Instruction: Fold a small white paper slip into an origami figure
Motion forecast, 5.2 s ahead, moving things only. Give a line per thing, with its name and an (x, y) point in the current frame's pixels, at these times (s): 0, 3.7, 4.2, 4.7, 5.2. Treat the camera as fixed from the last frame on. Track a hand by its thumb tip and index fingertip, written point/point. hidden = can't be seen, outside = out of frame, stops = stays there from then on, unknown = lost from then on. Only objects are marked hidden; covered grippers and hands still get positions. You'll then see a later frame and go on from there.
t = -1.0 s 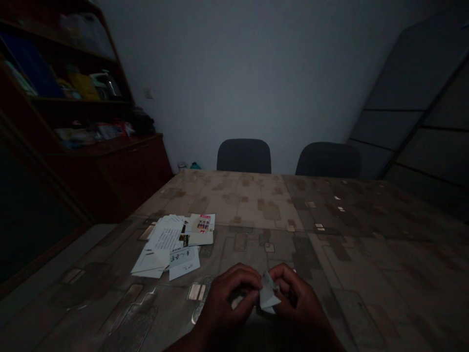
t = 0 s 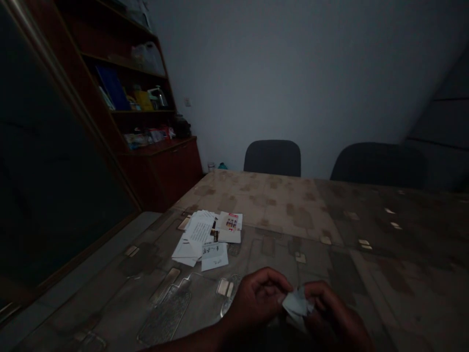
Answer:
small folded white paper slip: (297, 307) (280, 286) (280, 295) (285, 302) (293, 310)
left hand: (294, 298)/(288, 295) (279, 287)/(285, 293) (270, 298)/(278, 295) (282, 311)/(284, 304) (291, 327)/(284, 322)
right hand: (306, 304)/(301, 307) (276, 305)/(266, 296) (295, 299)/(287, 296) (299, 311)/(291, 305) (309, 329)/(300, 324)

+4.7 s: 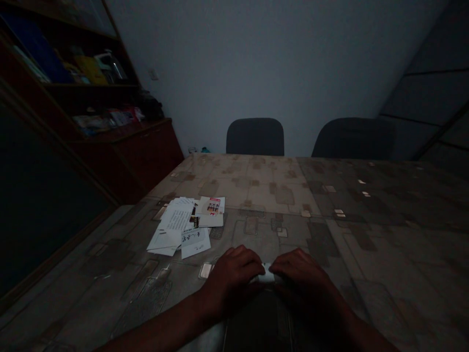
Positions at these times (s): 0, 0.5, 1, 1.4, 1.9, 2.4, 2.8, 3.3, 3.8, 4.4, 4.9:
small folded white paper slip: (266, 275) (274, 280) (274, 283) stops
left hand: (263, 283)/(265, 277) (271, 295)/(265, 292) (265, 297)/(263, 294) (268, 292)/(262, 294) (266, 290)/(263, 292) (268, 289)/(266, 288) (265, 287)/(265, 289) (264, 285)/(264, 289) (264, 281)/(266, 287) (263, 290)/(259, 301) (274, 254)/(285, 246)
right hand: (279, 280)/(272, 277) (288, 294)/(279, 291) (293, 288)/(288, 299) (285, 296)/(285, 303) (286, 292)/(286, 301) (284, 292)/(285, 299) (286, 291)/(287, 298) (282, 290)/(286, 296) (284, 287)/(285, 290) (283, 287)/(283, 286) (280, 285)/(282, 286)

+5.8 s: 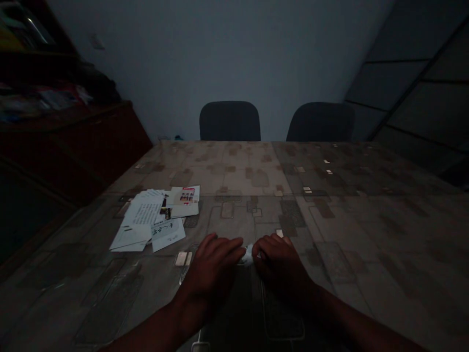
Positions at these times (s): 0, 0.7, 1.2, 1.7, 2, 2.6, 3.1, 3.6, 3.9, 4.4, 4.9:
right hand: (258, 254)/(256, 260) (261, 256)/(257, 260) (258, 254)/(257, 261) (261, 251)/(260, 261) (266, 261)/(264, 271) (267, 257)/(267, 268) (262, 258)/(251, 262) (259, 258)/(247, 258) (255, 260)/(252, 266) (254, 262)/(256, 268) (256, 258)/(257, 263)

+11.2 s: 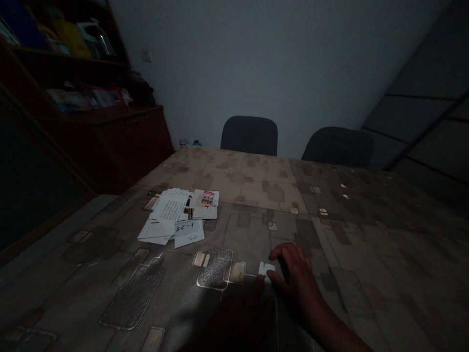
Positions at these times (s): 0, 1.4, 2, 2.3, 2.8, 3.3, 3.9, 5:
left hand: (262, 323)/(271, 300) (261, 316)/(266, 300) (257, 279)/(256, 277) (260, 277)/(258, 288) (259, 282)/(258, 291) (262, 275)/(263, 289) (263, 274)/(261, 286) (255, 278)/(258, 277)
right hand: (274, 271)/(272, 263) (272, 272)/(270, 266) (272, 268)/(275, 268) (269, 274)/(268, 273) (268, 274)/(268, 281) (277, 260)/(276, 267) (274, 265)/(273, 272) (278, 272)/(278, 276)

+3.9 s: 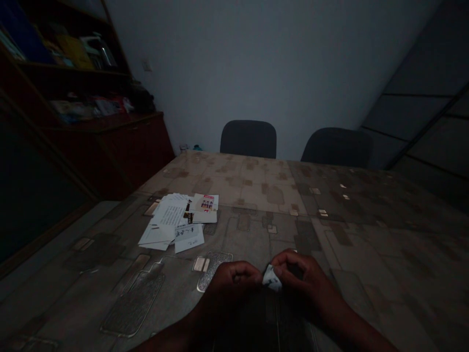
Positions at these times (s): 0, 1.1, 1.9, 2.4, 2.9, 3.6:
small folded white paper slip: (271, 279) (268, 269) (271, 279) stops
left hand: (262, 277)/(261, 290) (255, 281)/(258, 281) (254, 289)/(258, 291) (251, 290)/(261, 290) (250, 301)/(260, 293) (253, 316)/(272, 289)
right hand: (273, 268)/(272, 275) (277, 275)/(277, 279) (281, 284)/(278, 286) (276, 277)/(277, 283) stops

